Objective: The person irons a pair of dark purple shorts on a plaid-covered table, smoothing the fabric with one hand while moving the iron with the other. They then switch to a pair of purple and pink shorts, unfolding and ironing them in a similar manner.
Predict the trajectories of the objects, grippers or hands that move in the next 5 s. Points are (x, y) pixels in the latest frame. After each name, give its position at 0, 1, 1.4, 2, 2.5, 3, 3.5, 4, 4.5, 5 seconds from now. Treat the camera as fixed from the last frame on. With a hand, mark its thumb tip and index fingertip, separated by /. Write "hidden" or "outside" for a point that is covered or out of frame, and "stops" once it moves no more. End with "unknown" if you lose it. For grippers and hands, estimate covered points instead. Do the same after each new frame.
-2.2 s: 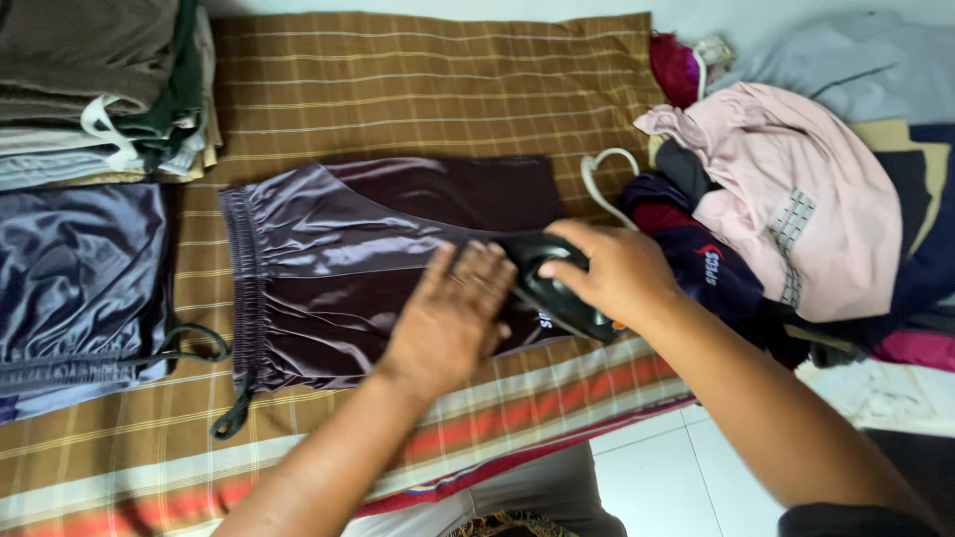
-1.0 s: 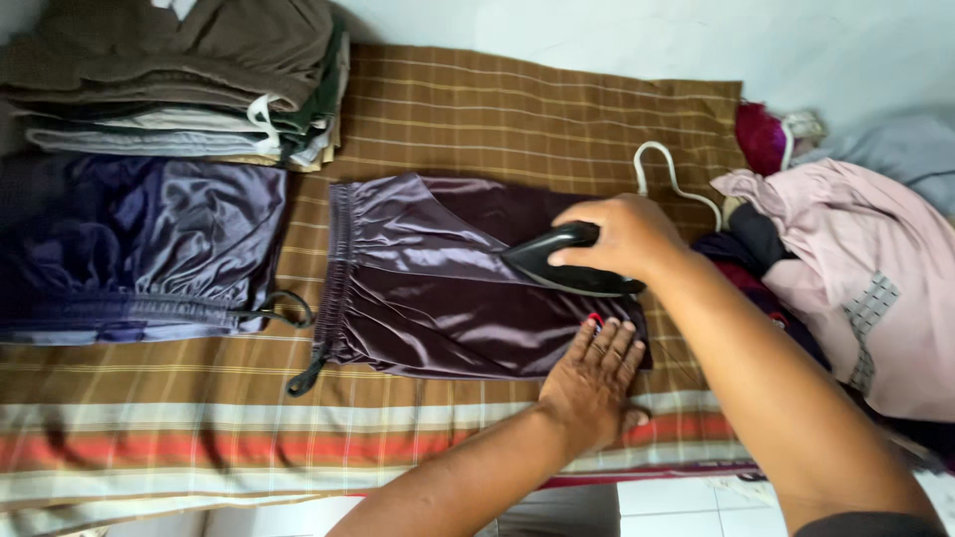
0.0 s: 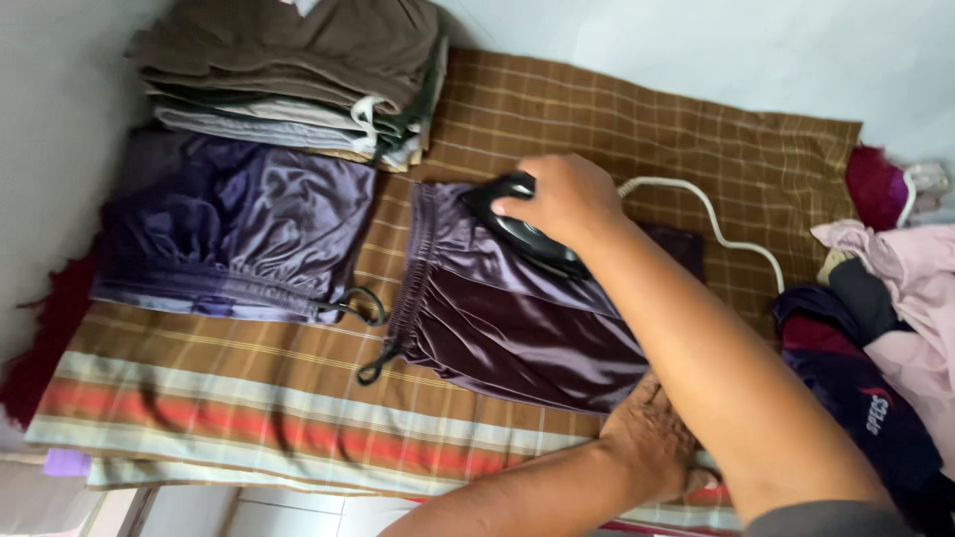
black electric iron: (525, 227) (515, 261) (503, 238) (482, 253) (459, 241) (463, 318) (455, 353) (501, 377) (619, 401) (678, 334)
left hand: (712, 481)/(710, 404) (703, 492)/(695, 420) (512, 341)/(466, 273) (512, 342)/(454, 268) (460, 301)/(393, 249) (299, 297)/(334, 256) (279, 306)/(326, 255) (422, 311)/(452, 279) (534, 339)/(539, 289) (609, 376)/(589, 303)
right hand: (494, 206)/(523, 165) (500, 253)/(529, 240) (484, 214)/(516, 210) (453, 235)/(485, 222) (429, 195)/(464, 181) (433, 280)/(472, 258) (427, 333)/(461, 322) (461, 363)/(489, 343) (598, 388)/(623, 366) (665, 291)/(703, 282)

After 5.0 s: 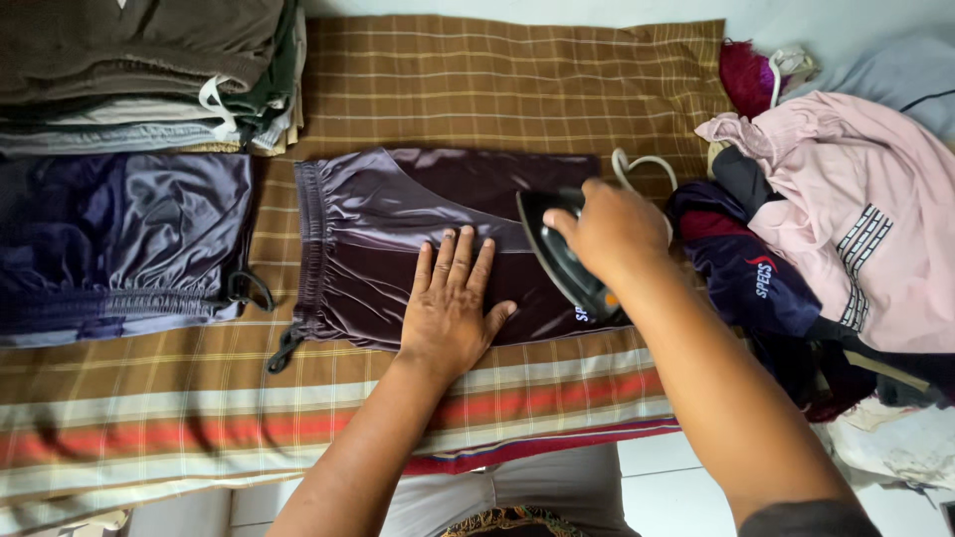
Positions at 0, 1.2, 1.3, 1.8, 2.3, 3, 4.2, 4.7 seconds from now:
black electric iron: (571, 251) (648, 142) stops
dark purple satin shorts: (455, 246) (470, 250) (469, 248) (478, 102) (467, 231) (462, 258) (400, 261) (396, 258)
left hand: (519, 307)/(489, 243) (342, 180)/(345, 159) (347, 176)/(341, 163) (295, 43)/(308, 25) (335, 304)/(345, 303) (477, 285)/(433, 227) (371, 197)/(397, 204) (349, 225)/(345, 214)
right hand: (551, 213)/(589, 198) (577, 163)/(556, 151) (566, 167)/(577, 176) (676, 59)/(671, 43) (606, 287)/(600, 286) (505, 278)/(531, 222) (374, 268)/(381, 237) (404, 285)/(420, 215)

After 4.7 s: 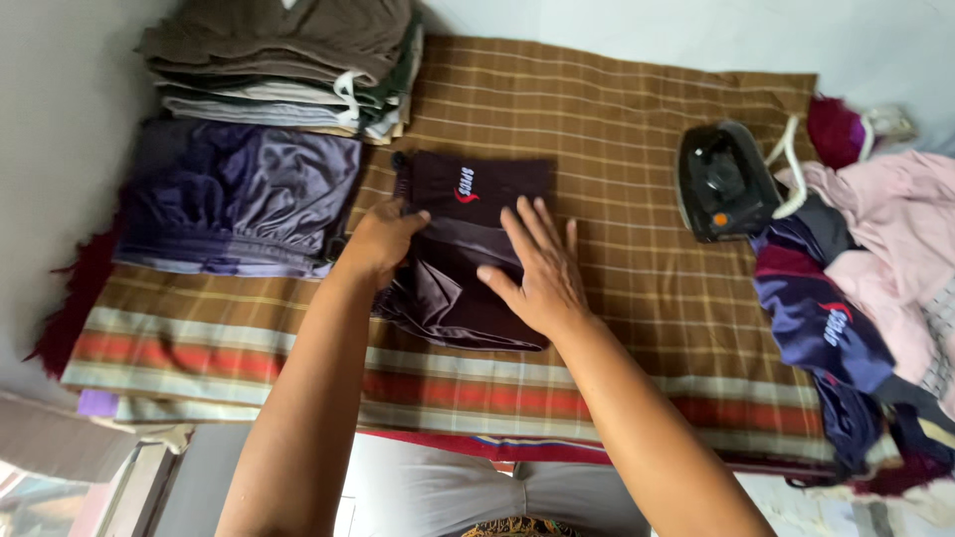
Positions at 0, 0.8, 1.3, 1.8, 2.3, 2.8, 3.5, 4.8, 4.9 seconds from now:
black electric iron: (727, 180) (727, 180) (708, 175) (605, 216) (522, 203) (513, 204) (452, 190) (516, 195) (523, 196)
left hand: (437, 213)/(432, 203) (480, 261)/(442, 218) (514, 295)/(493, 229) (544, 324)/(491, 244) (541, 325)/(483, 253) (495, 304)/(431, 238) (475, 302)/(415, 245) stops
right hand: (480, 271)/(504, 211) (469, 281)/(492, 228) (675, 140)/(713, 112) (582, 186)/(608, 167) (498, 171)/(530, 158) (499, 187)/(524, 174) (429, 174)/(455, 157) (485, 169)/(522, 157) (495, 163)/(532, 145)

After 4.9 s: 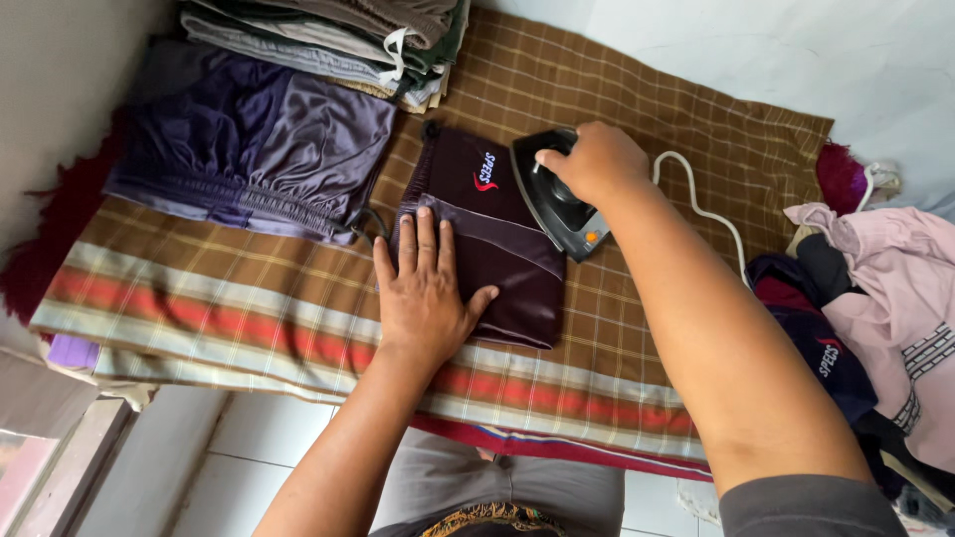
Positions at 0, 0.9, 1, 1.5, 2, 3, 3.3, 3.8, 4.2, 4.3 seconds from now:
black electric iron: (561, 192) (566, 276) (566, 276) (545, 295) (513, 293) (453, 294) (448, 291) (430, 285) (409, 281) (412, 286)
left hand: (500, 291)/(444, 226) (499, 292)/(444, 225) (498, 291)/(443, 225) (487, 288)/(445, 228) (441, 281)/(428, 228) (356, 253)/(333, 203) (353, 248)/(333, 202) (346, 245)/(327, 202) (353, 250)/(332, 205) (363, 253)/(346, 208)
right hand: (545, 155)/(580, 143) (567, 236)/(596, 236) (556, 240)/(588, 238) (530, 264)/(547, 275) (507, 286)/(524, 279) (450, 291)/(489, 279) (436, 286)/(474, 274) (410, 278)/(437, 273) (392, 264)/(423, 256) (398, 261)/(428, 253)

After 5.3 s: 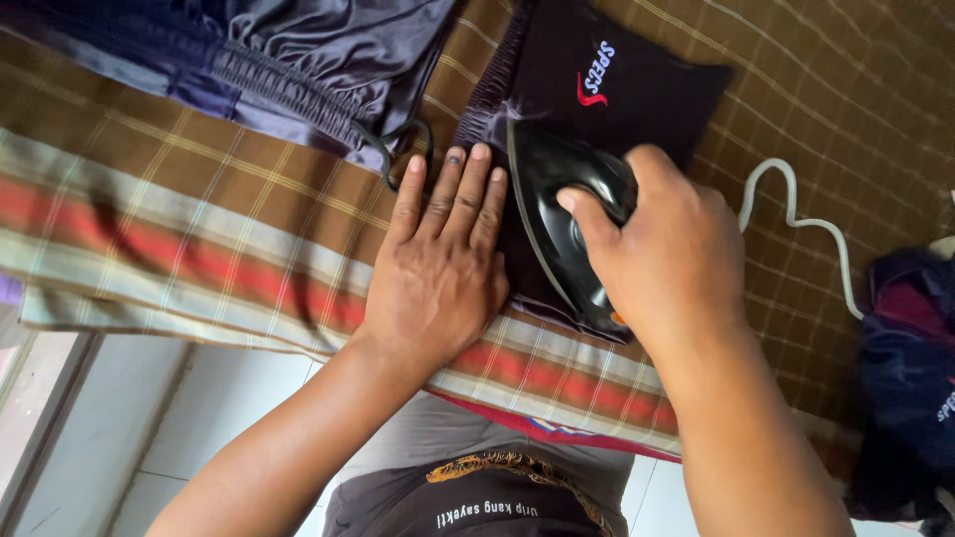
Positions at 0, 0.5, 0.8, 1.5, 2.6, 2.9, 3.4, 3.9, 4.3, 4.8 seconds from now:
black electric iron: (575, 227) (563, 135) (558, 97) (574, 172) (695, 118) (713, 147) (737, 187) (782, 199) (810, 202) (810, 202)
dark purple satin shorts: (582, 164) (582, 164) (582, 164) (582, 164) (582, 164) (582, 164) (582, 164) (582, 162) (581, 212) (488, 214)
left hand: (503, 257)/(504, 170) (504, 248)/(502, 168) (502, 246)/(499, 165) (499, 254)/(496, 171) (499, 255)/(501, 170) (497, 254)/(501, 170) (499, 236)/(497, 163) (540, 140)/(456, 59) (566, 175)/(559, 134) (313, 160)/(318, 108)
right hand: (569, 194)/(629, 205) (550, 84)/(604, 80) (545, 43)/(592, 35) (549, 120)/(606, 107) (684, 52)/(731, 56) (712, 81)/(753, 91) (753, 133)/(799, 126) (799, 147)/(881, 116) (620, 224)/(571, 108) (584, 155)/(581, 118)

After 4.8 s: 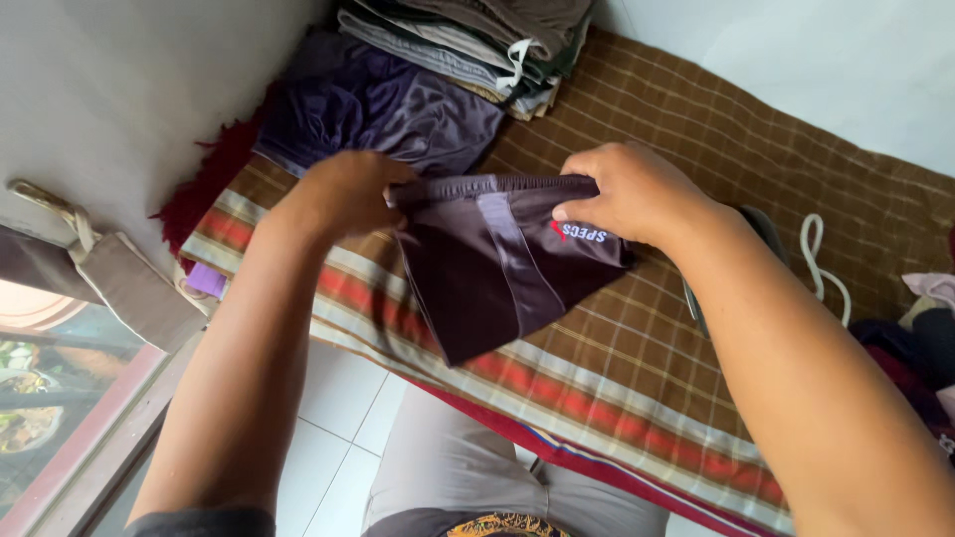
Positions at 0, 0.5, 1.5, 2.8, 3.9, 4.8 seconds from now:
black electric iron: (742, 254) (742, 254) (742, 254) (742, 254) (749, 267) (869, 246)
dark purple satin shorts: (507, 257) (496, 210) (388, 124) (408, 142) stops
left hand: (404, 221)/(410, 195) (398, 192)/(408, 167) (267, 142)/(292, 116) (406, 100)/(368, 57) (630, 271)/(628, 214) (694, 298)/(676, 231)
right hand: (561, 211)/(560, 194) (515, 154)/(523, 141) (435, 202)/(409, 167) (423, 145)/(470, 102) (744, 238)/(778, 220) (824, 269)/(888, 273)

